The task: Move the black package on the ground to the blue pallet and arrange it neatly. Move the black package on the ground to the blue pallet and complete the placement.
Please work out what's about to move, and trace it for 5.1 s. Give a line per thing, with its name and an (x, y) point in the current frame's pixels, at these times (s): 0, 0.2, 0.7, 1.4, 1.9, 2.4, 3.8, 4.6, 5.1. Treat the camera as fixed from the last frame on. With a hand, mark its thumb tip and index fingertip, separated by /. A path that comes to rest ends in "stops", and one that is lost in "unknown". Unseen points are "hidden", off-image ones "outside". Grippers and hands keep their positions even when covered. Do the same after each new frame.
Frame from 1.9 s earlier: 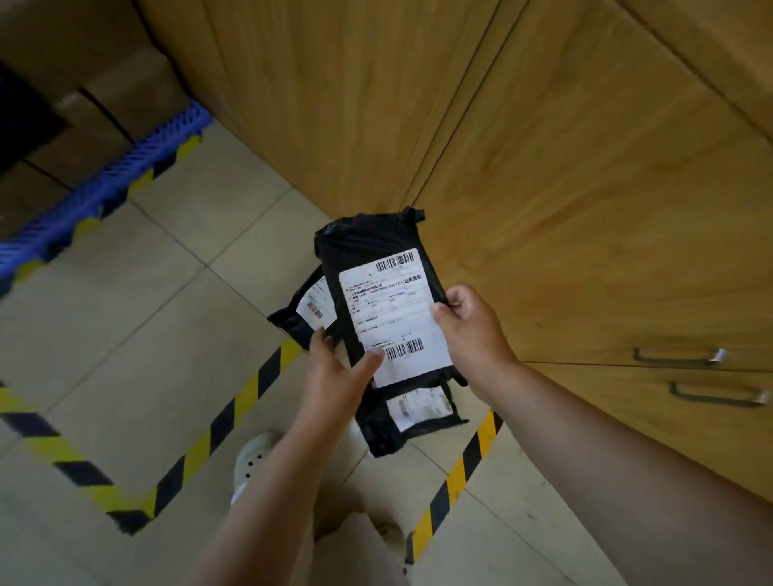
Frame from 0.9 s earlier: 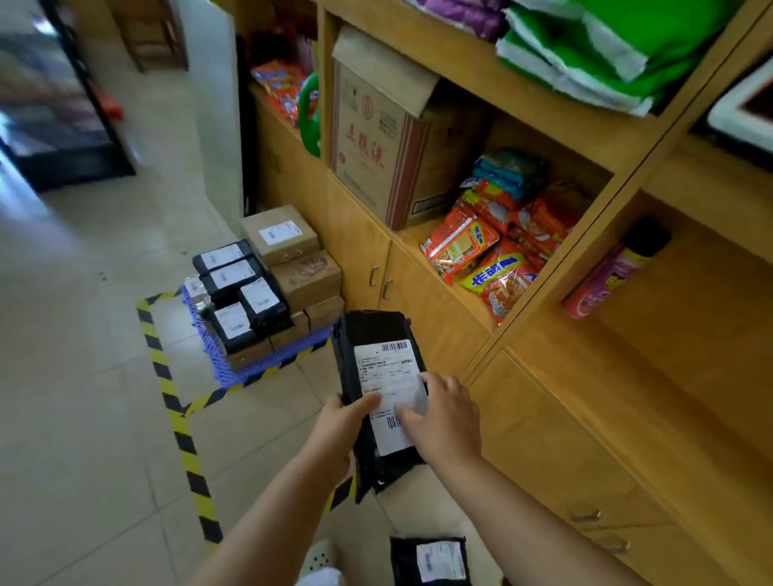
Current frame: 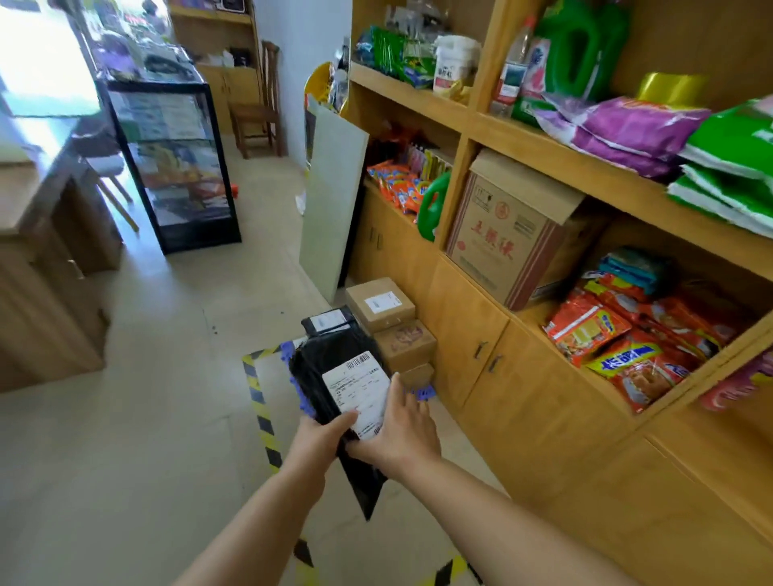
long black package with white label: (350, 402) (308, 372) (310, 305) (323, 256) (312, 268) (319, 333) (337, 376) (338, 337) (325, 332)
left hand: (355, 412)/(345, 410) (282, 349)/(253, 349) (279, 290)/(278, 291) (299, 244)/(300, 250) (287, 246)/(294, 248) (302, 308)/(309, 308) (312, 365)/(333, 351) (327, 324)/(342, 318) (325, 270)/(341, 267)
right hand: (342, 440)/(396, 368) (303, 410)/(352, 338) (317, 336)/(340, 279) (323, 274)/(348, 239) (303, 286)/(339, 272) (310, 343)/(341, 333) (323, 386)/(336, 367) (344, 346)/(365, 339) (344, 302)/(359, 307)

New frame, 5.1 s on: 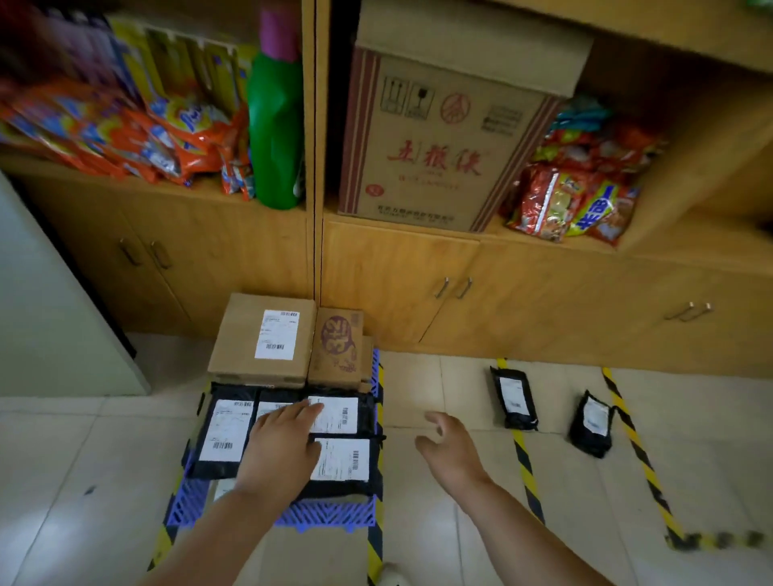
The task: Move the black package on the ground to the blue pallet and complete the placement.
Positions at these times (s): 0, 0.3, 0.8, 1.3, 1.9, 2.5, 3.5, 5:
black package with glossy white label: (593, 423) (593, 423) (593, 423) (593, 423) (593, 423) (593, 423) (593, 423) (624, 393)
left hand: (317, 430)/(322, 390) (370, 449)/(362, 380) (649, 483)/(636, 423) outside outside outside (657, 393)/(647, 386) (648, 379)/(622, 371)
right hand: (419, 437)/(424, 413) (530, 493)/(533, 453) outside outside outside outside (679, 419)/(669, 416) (669, 382)/(663, 378)

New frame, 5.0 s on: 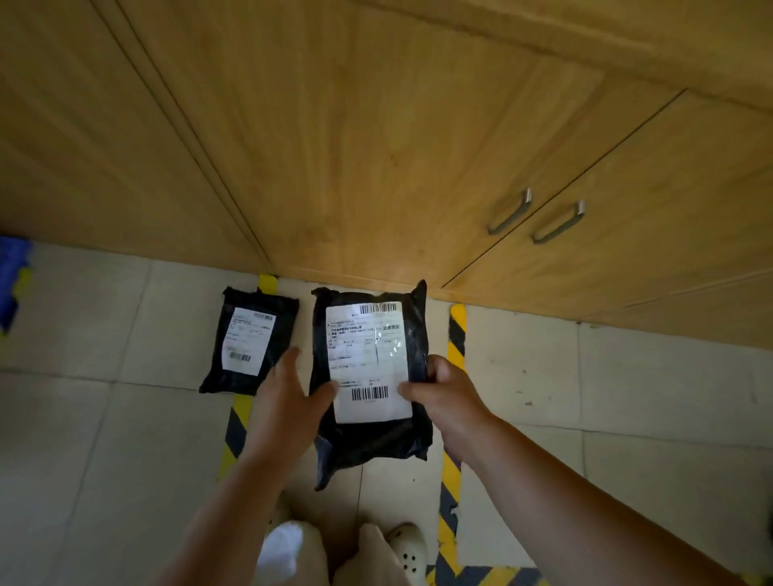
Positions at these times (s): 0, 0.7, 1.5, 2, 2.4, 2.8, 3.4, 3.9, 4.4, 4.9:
black package with glossy white label: (371, 377) (222, 312) hidden hidden hidden hidden hidden hidden hidden hidden

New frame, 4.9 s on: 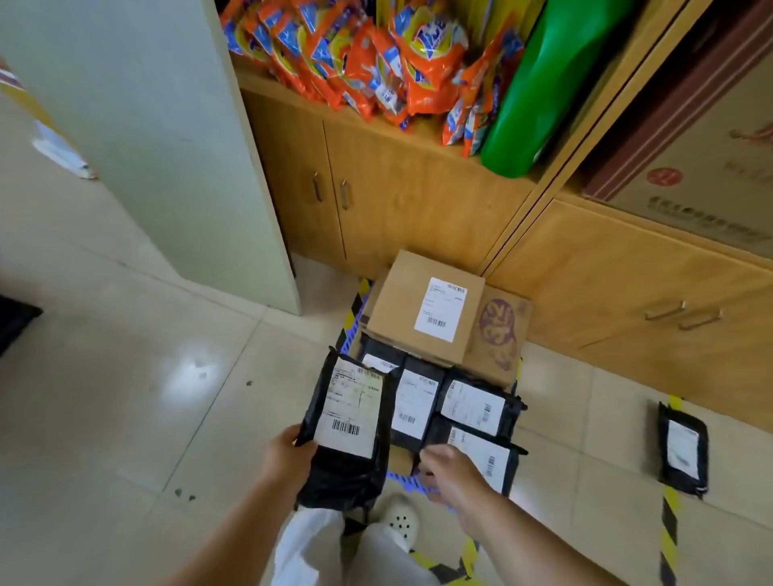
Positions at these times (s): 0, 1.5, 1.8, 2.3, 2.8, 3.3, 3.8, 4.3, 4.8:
black package with glossy white label: (348, 426) (368, 384) (373, 380) stops
left hand: (308, 450)/(311, 434) (348, 376)/(348, 352) (369, 356)/(377, 325) (434, 360)/(451, 316) (633, 535)/(639, 474) outside outside outside outside
right hand: (420, 451)/(420, 450) (406, 402)/(410, 370) (448, 404)/(463, 370) (643, 522)/(683, 469) outside outside outside outside outside

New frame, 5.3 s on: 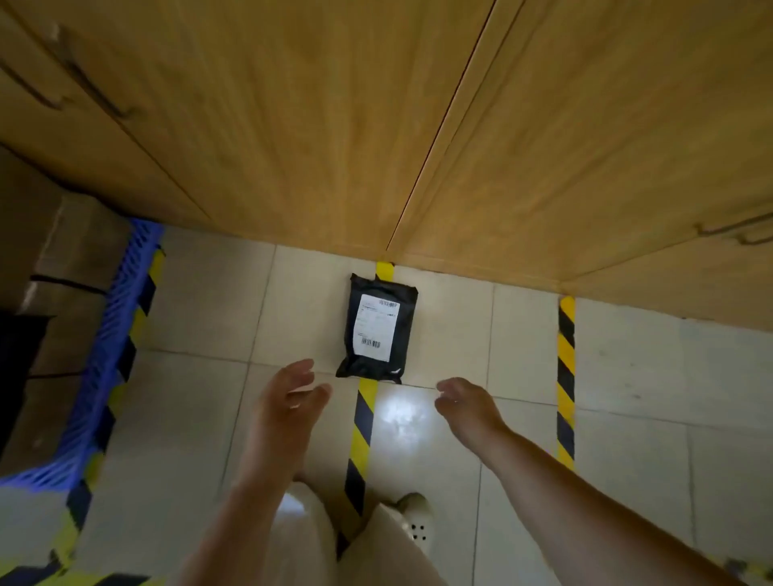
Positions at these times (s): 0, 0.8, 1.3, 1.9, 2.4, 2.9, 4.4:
wide black package with white label: (378, 329) (373, 328) (368, 320) (326, 337) hidden hidden hidden
left hand: (325, 388)/(317, 363) (309, 349)/(301, 320) (309, 359)/(302, 334) (261, 335)/(255, 332) unknown
right hand: (440, 399)/(434, 385) (389, 343)/(394, 350) (385, 329)/(390, 326) (398, 354)/(388, 328) unknown

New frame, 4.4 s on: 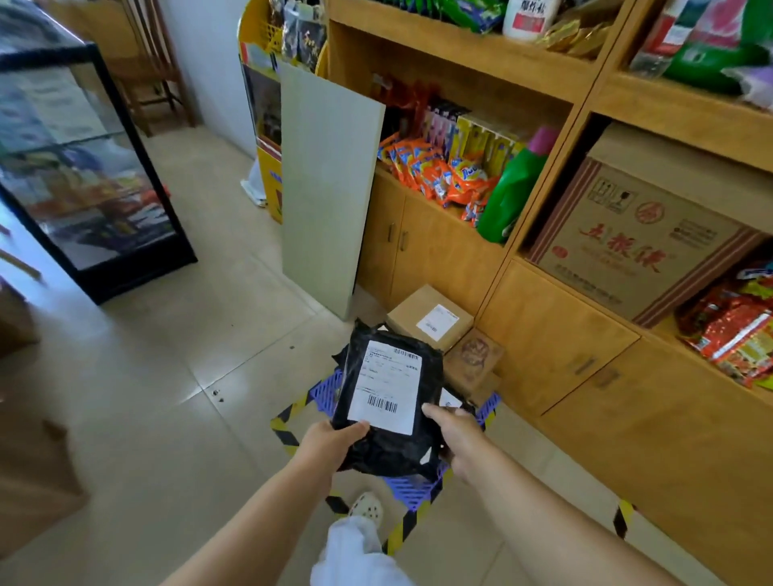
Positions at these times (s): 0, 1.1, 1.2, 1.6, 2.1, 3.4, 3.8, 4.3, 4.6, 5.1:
wide black package with white label: (389, 399) (396, 377) stops
left hand: (368, 424)/(363, 429) (339, 332)/(342, 332) (341, 332)/(346, 331) (351, 363)/(366, 340) (357, 376)/(378, 348) (383, 361)/(388, 340) (383, 409)/(407, 384) (380, 408)/(404, 394) (384, 432)/(409, 408) (392, 433)/(406, 428)
right hand: (417, 406)/(424, 416) (393, 363)/(403, 372) (393, 363)/(404, 372) (398, 378)/(410, 377) (381, 368)/(402, 362) (381, 366)/(401, 355) (386, 436)/(413, 406) (403, 443)/(412, 409) (418, 437)/(448, 441) (421, 447)/(425, 447)

